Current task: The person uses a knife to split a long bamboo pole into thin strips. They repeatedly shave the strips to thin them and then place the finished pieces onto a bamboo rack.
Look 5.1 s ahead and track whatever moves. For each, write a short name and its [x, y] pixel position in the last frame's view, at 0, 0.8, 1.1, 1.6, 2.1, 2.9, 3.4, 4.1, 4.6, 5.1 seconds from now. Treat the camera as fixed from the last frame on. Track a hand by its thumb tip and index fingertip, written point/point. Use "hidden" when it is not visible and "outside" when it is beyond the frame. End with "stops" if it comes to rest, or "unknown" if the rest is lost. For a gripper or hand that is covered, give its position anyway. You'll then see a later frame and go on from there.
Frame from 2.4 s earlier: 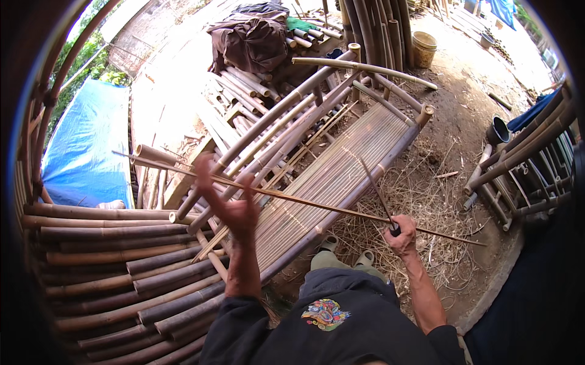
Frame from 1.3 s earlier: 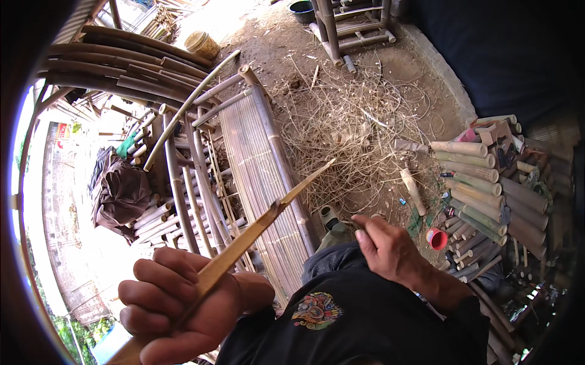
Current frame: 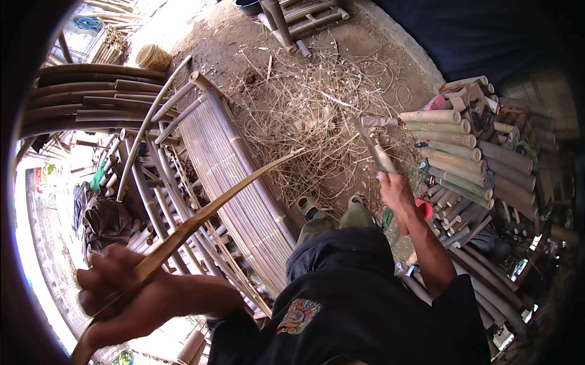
long thin bamboo strip: [197, 220] hidden hidden [270, 62] [276, 94] [231, 110] [284, 223] [212, 156] [212, 153] [242, 156]
large knife with wooden handle: [375, 155] [365, 122] [366, 115] [328, 116] [291, 115] [323, 109] [303, 83] [179, 120] [224, 182] [217, 133]
right hand: [380, 174]/[384, 185] [371, 130]/[379, 140] [373, 123]/[381, 133] [328, 117]/[335, 121] [303, 120]/[309, 123] [323, 117]/[327, 124] [289, 93]/[294, 100] [206, 121]/[205, 95] [236, 170]/[247, 144] [242, 138]/[256, 120]

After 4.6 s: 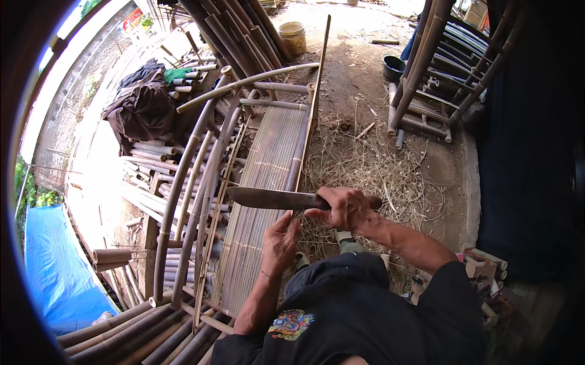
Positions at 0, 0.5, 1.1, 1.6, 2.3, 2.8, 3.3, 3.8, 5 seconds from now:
long thin bamboo strip: [301, 173] [316, 194] [337, 202] [315, 171] [321, 183] [351, 188] [350, 193] [341, 184] [376, 189]
large knife with wooden handle: [292, 201] [318, 165] [394, 94] [373, 117] [317, 168] [407, 87] [479, 116] [377, 139] [438, 95]
left hand: [300, 221]/[299, 208] [303, 243]/[303, 230] [291, 279]/[295, 266] [295, 219]/[304, 216] [312, 208]/[319, 201] [301, 259]/[311, 254] [281, 277]/[288, 267] [309, 240]/[315, 223] [310, 253]/[324, 258]
right hand: [311, 204]/[328, 191] [333, 187]/[346, 181] [404, 114]/[409, 125] [387, 137]/[391, 149] [343, 168]/[353, 166] [416, 114]/[418, 123] [470, 104]/[464, 117] [391, 152]/[403, 156] [418, 105]/[418, 119]

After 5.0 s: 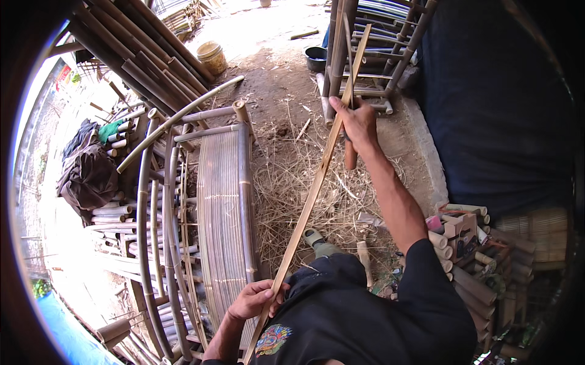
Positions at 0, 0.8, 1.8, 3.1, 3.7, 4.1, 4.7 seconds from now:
long thin bamboo strip: [309, 205] [281, 206] [283, 215] [290, 186] [301, 211] [298, 173] [338, 192]
large knife with wooden handle: [351, 82] [292, 150] [286, 170] [283, 201] [351, 103] [289, 194] [410, 123]
left hand: [269, 284]/[286, 283] [273, 261]/[279, 257] [271, 262]/[282, 274] [288, 217]/[292, 213] [277, 288]/[280, 278] [293, 209]/[296, 200] [293, 276]/[299, 269]
right hand: [331, 101]/[337, 114] [307, 164]/[326, 159] [304, 190]/[321, 185] [301, 210]/[318, 192] [366, 116]/[376, 126] [312, 198]/[325, 183] [411, 100]/[402, 115]

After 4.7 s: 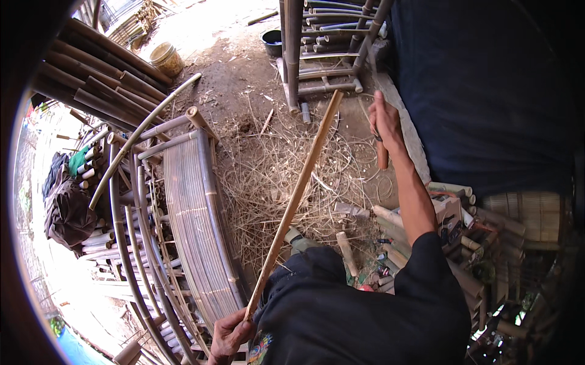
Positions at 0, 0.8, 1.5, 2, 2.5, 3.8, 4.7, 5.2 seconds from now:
long thin bamboo strip: [286, 221] [245, 211] [276, 243] [73, 264] [222, 221] [196, 266] [238, 249] [231, 237]
large knife with wooden handle: [373, 123] [241, 228] [371, 146] [224, 207] [249, 133] [210, 291] [232, 153] [252, 119]
left hand: [246, 317]/[254, 306] [236, 257]/[239, 241] [233, 322]/[234, 303] unknown
right hand: [372, 95]/[364, 112] [261, 239]/[275, 222] [367, 125]/[360, 139] [225, 233]/[221, 238] [228, 160]/[234, 168] [219, 300]/[227, 281] [242, 171]/[268, 164] [261, 142]/[283, 144]

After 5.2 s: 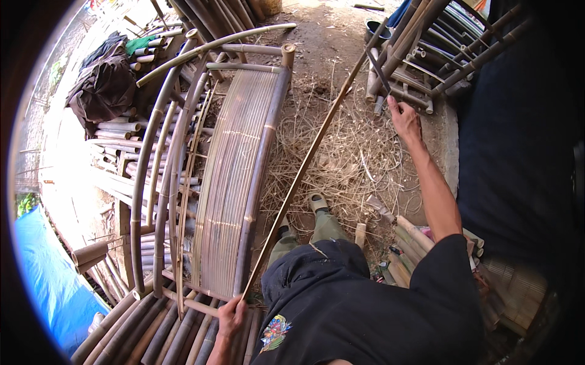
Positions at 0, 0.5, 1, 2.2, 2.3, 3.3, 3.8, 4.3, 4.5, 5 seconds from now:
long thin bamboo strip: [302, 170] [283, 175] [303, 182] [300, 165] [299, 166] [317, 183] [305, 176] [335, 188] [333, 188] [305, 173]
large knife with wooden handle: [382, 78] [278, 199] [340, 115] [284, 208] [280, 213] [420, 87] [304, 172] [391, 92] [397, 96] [315, 139]
left hand: [244, 297]/[246, 291] [276, 218]/[282, 209] [262, 284]/[268, 270] [273, 220]/[287, 209] [273, 220]/[287, 209] [242, 307]/[259, 296] [281, 237]/[291, 227] [255, 315]/[264, 305] [255, 315]/[263, 308] [294, 210]/[304, 213]
right hand: [385, 99]/[391, 113] [290, 214]/[308, 203] [352, 137]/[361, 144] [298, 222]/[317, 207] [298, 220]/[317, 206] [416, 97]/[408, 116] [315, 195]/[333, 188] [396, 112]/[396, 126] [397, 105]/[386, 119] [315, 161]/[323, 168]

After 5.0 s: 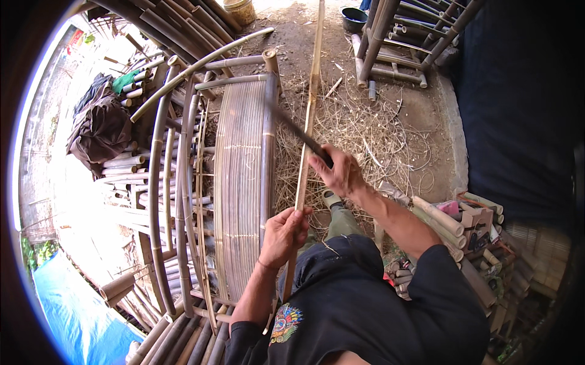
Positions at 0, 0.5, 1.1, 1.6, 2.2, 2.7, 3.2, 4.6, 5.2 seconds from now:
long thin bamboo strip: [303, 173] [306, 163] [313, 170] [309, 170] [315, 176] [318, 176] [329, 174] [306, 168] [314, 179]
large knife with wooden handle: [306, 139] [301, 182] [312, 134] [324, 129] [323, 132] [397, 64] [361, 112] [301, 191] [322, 147]
left hand: [298, 212]/[309, 213] [294, 233]/[302, 236] [296, 253]/[305, 255] [305, 196]/[315, 189] [308, 226]/[310, 217] [281, 260]/[287, 261] [309, 223]/[312, 231] [304, 208]/[300, 194] [305, 231]/[303, 213]
right hand: [310, 160]/[321, 166] [322, 175]/[337, 164] [334, 145]/[340, 144] [325, 149]/[328, 160] [336, 147]/[356, 143] [408, 94]/[411, 110] [363, 139]/[378, 142] [318, 194]/[335, 178] [338, 160]/[353, 152]

